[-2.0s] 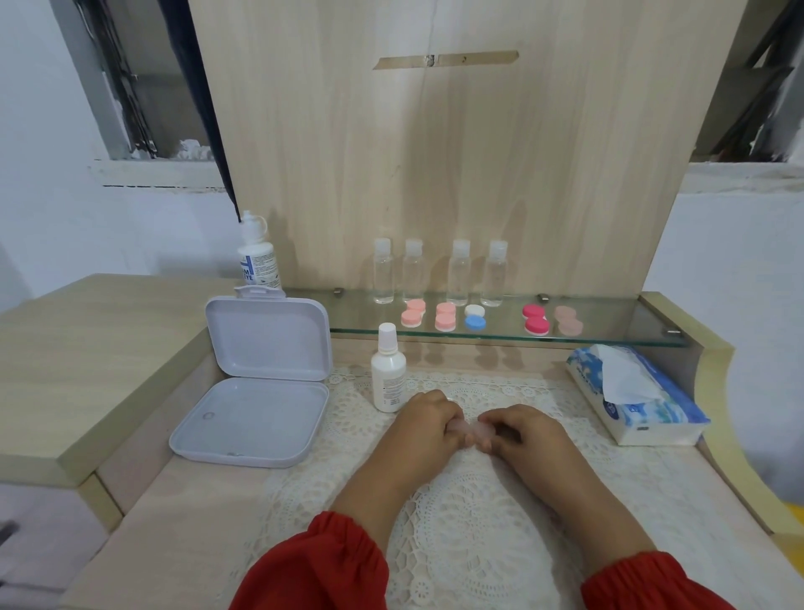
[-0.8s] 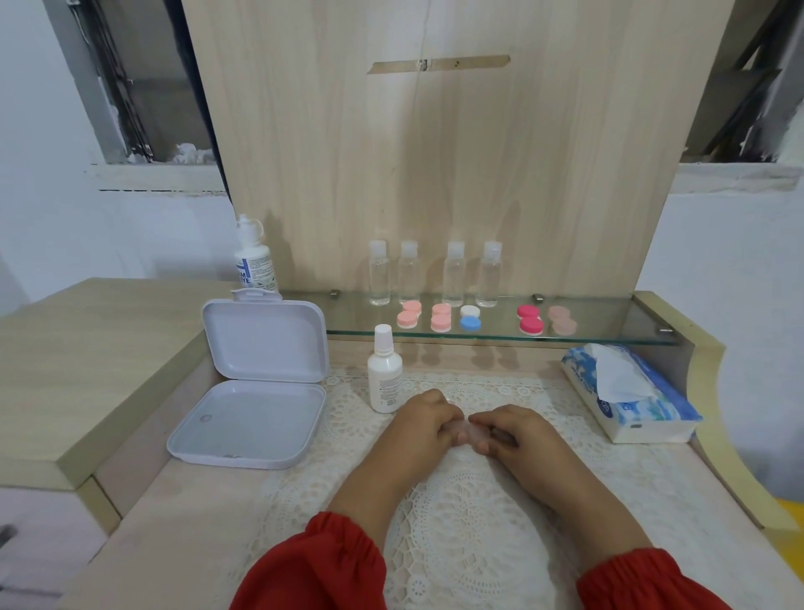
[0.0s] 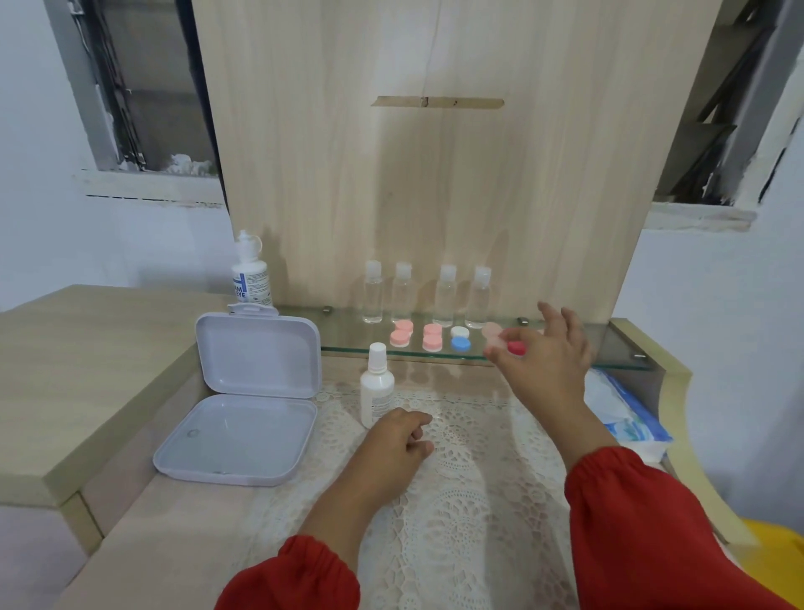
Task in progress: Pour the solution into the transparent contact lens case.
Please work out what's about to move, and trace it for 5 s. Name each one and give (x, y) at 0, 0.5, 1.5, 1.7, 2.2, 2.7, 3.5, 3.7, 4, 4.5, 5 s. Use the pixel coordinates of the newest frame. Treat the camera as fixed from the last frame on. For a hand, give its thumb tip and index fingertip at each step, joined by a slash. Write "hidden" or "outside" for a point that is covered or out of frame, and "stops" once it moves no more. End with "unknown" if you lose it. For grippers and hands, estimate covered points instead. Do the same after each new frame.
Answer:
white contact lens case base: hidden hidden (478, 424) (459, 448) stops
hot pink lens case cap: hidden hidden (470, 413) (447, 442) stops
hot pink lens case cap: (516, 347) (516, 347) (490, 430) (473, 448) stops
left hand: (431, 432)/(433, 404) (431, 435)/(434, 407) (432, 436)/(434, 407) (450, 438)/(452, 406) (448, 437)/(453, 418) (454, 441)/(444, 431) (451, 438)/(453, 425) (453, 439)/(453, 427) (451, 439)/(453, 416) (455, 446)/(448, 432) (452, 443)/(452, 427)
right hand: (489, 345)/(497, 337) (482, 345)/(497, 332) (480, 431)/(479, 420) (462, 451)/(458, 435) (459, 448)/(458, 428) (459, 448)/(457, 428) (460, 449)/(460, 426) (460, 450)/(461, 426) (462, 449)/(463, 421) (461, 450)/(458, 428) (460, 450)/(458, 428)

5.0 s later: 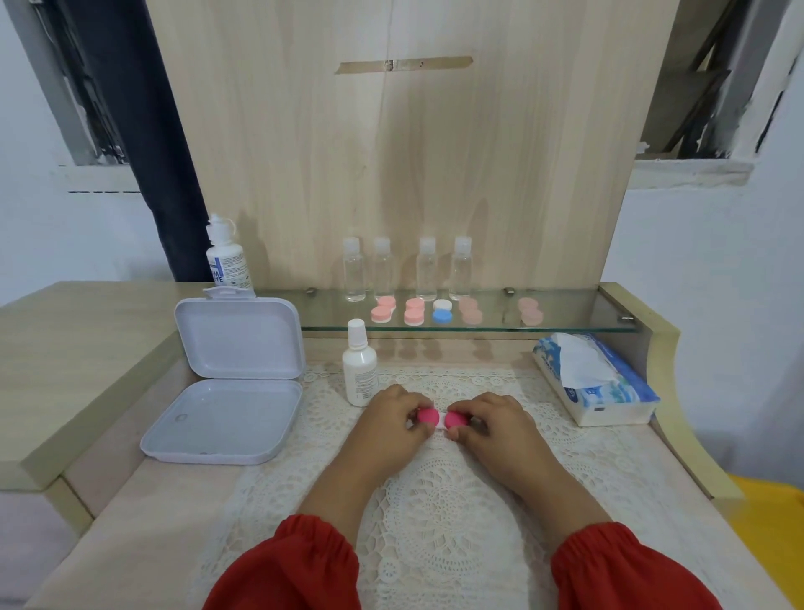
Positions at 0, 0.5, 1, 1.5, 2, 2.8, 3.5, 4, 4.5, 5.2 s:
hot pink lens case cap: (428, 416) (427, 414) (426, 413) (426, 414) (427, 415) (427, 413) (437, 393) (442, 401) stops
left hand: (436, 415)/(437, 399) (436, 408)/(433, 388) (435, 412)/(431, 397) (437, 413)/(432, 403) (434, 410)/(437, 395) (435, 412)/(427, 406) (431, 384)/(428, 375) (435, 421)/(434, 405) stops
right hand: (444, 421)/(442, 400) (444, 420)/(443, 399) (443, 421)/(443, 399) (443, 422)/(443, 401) (444, 422)/(443, 400) (444, 421)/(442, 400) (445, 420)/(443, 398) (438, 424)/(448, 405) (445, 421)/(440, 400) (439, 424)/(458, 404)

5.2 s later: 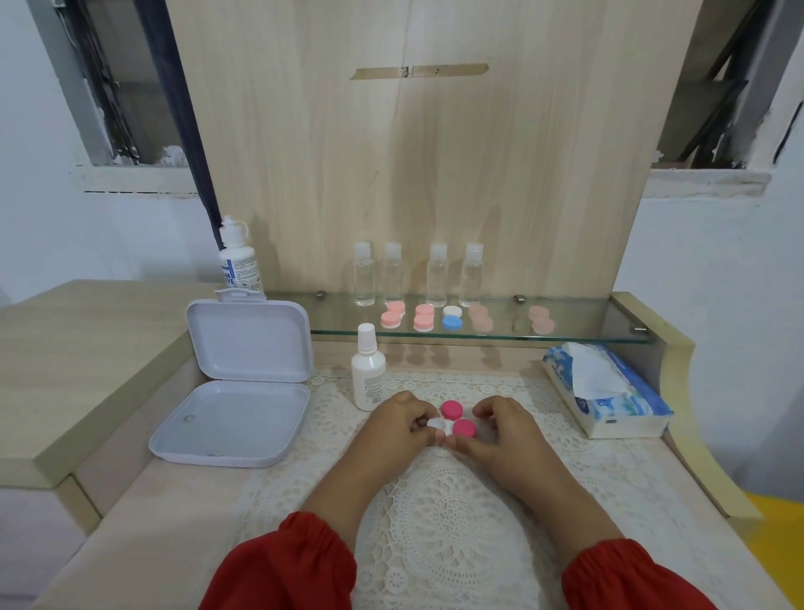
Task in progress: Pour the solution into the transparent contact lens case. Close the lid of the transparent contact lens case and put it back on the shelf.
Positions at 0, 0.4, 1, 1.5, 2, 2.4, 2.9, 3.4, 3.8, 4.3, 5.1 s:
white contact lens case base: (451, 429) (452, 430) (452, 429) (453, 428) (453, 428) (448, 430) (450, 430) (433, 426) (350, 409) (249, 400) (360, 400)
hot pink lens case cap: (465, 429) (466, 430) (465, 429) (465, 428) (466, 426) (468, 419) (481, 415) (470, 421) (473, 414) stops
left hand: (444, 425)/(444, 412) (444, 425)/(445, 413) (445, 427)/(445, 414) (446, 425)/(446, 415) (445, 426)/(446, 416) (444, 427)/(444, 417) (447, 437)/(444, 420) (421, 430)/(422, 422) (346, 411)/(343, 405) (251, 406)/(257, 385) (363, 399)/(356, 387)
right hand: (448, 432)/(467, 412) (458, 429)/(458, 416) (457, 434)/(457, 415) (452, 433)/(462, 420) (458, 432)/(455, 417) (459, 422)/(455, 412) (483, 413)/(480, 394) (470, 420)/(445, 402) (487, 418)/(459, 402) (488, 423)/(465, 407) (499, 418)/(476, 388)

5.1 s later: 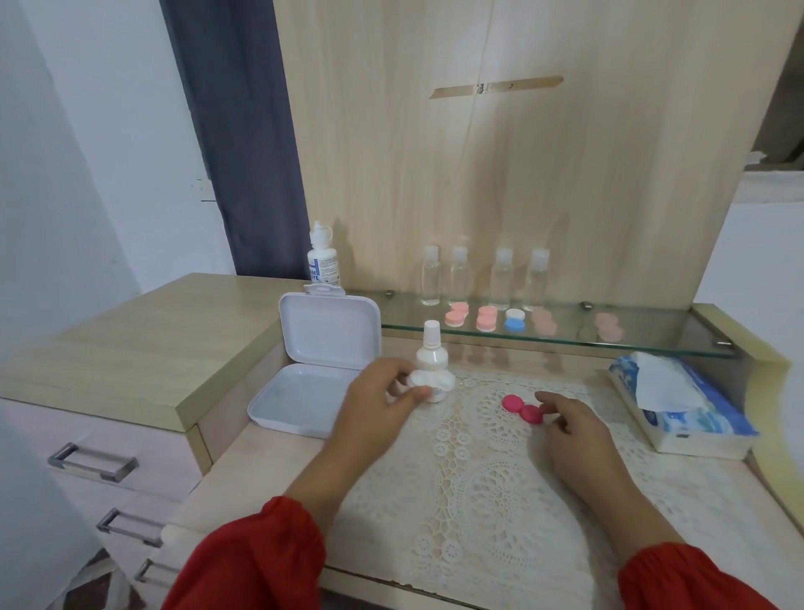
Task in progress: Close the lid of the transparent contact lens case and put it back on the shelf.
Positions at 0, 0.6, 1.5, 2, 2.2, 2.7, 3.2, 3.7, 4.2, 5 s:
white contact lens case base: (431, 380) (495, 420) (517, 420) (517, 420) (517, 420) (517, 420) (517, 420) (492, 415) (499, 417) (500, 416)
white tissue: (665, 384) (665, 384) (670, 381) (670, 365) (665, 364) (633, 418) (533, 372) (472, 391) (479, 401) (490, 417)
left hand: (427, 388)/(421, 376) (479, 416)/(474, 397) (664, 398)/(652, 397) (624, 335)/(632, 345) (586, 315)/(599, 324) (614, 437)/(599, 417) (494, 382)/(518, 371) (463, 396)/(469, 390) (488, 414)/(486, 408) (486, 415)/(495, 395)
right hand: (558, 421)/(536, 390) (561, 414)/(540, 387) (662, 429)/(710, 398) (665, 431)/(710, 397) (668, 434)/(712, 399) (660, 441)/(716, 385) (642, 416)/(691, 384) (494, 419)/(503, 365) (498, 423)/(505, 376) (501, 426)/(504, 386)

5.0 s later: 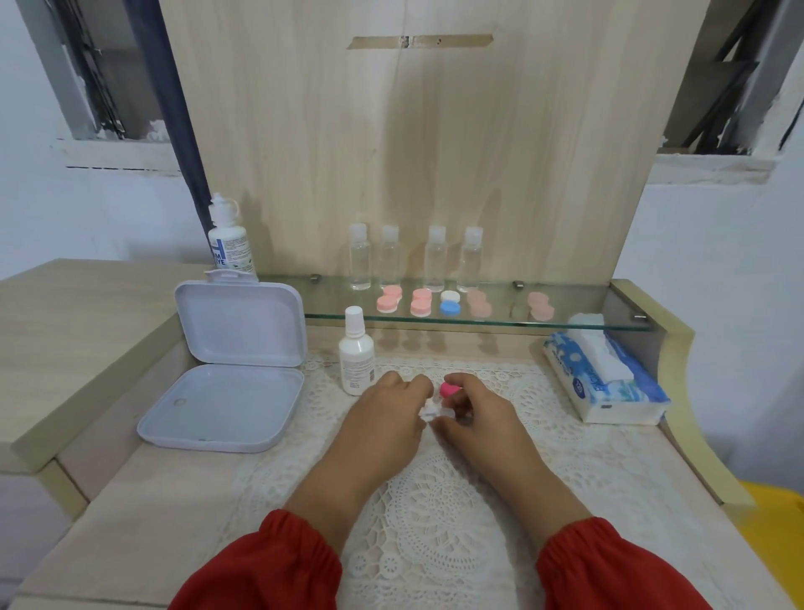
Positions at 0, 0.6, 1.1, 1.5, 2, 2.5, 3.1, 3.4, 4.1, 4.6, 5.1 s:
white tissue: (428, 409) (404, 373) (416, 410) (428, 408) (420, 401) (420, 403) (428, 409) (431, 409) (414, 412) (427, 407) (420, 409)
left hand: (424, 406)/(433, 383) (410, 374)/(408, 365) (409, 415)/(430, 396) (415, 403)/(428, 373) (419, 402)/(424, 383) (423, 406)/(423, 386) (433, 406)/(437, 398) (427, 401)/(439, 397) (405, 388)/(405, 381) (425, 404)/(426, 393) (422, 407)/(421, 395)

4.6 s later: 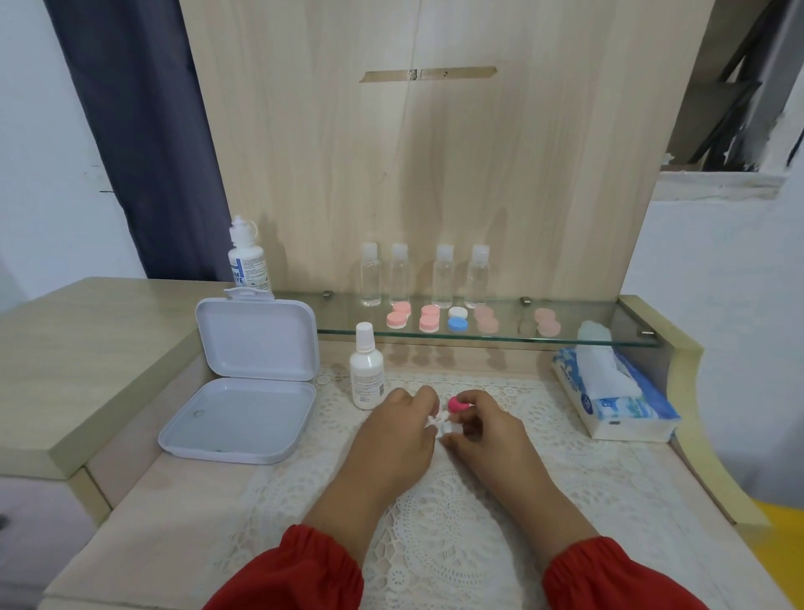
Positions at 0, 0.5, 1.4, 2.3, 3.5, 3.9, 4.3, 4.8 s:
white contact lens case base: (445, 428) (443, 429) (455, 430) (455, 426) (462, 404) (464, 399) stops
white tissue: (435, 421) (428, 423) (447, 423) hidden (439, 394) (451, 403) (450, 395) (447, 396)
left hand: (433, 418)/(434, 407) (431, 421)/(429, 409) (443, 420)/(451, 401) (446, 410)/(454, 394) (435, 394)/(443, 379) (441, 402)/(455, 389) (440, 400)/(451, 386) (452, 398)/(455, 382)
right hand: (445, 435)/(450, 400) (447, 437)/(453, 392) (443, 435)/(462, 386) (444, 435)/(462, 390) (460, 411)/(478, 378) (462, 403)/(487, 375) (458, 411)/(480, 376) (459, 403)/(488, 370)

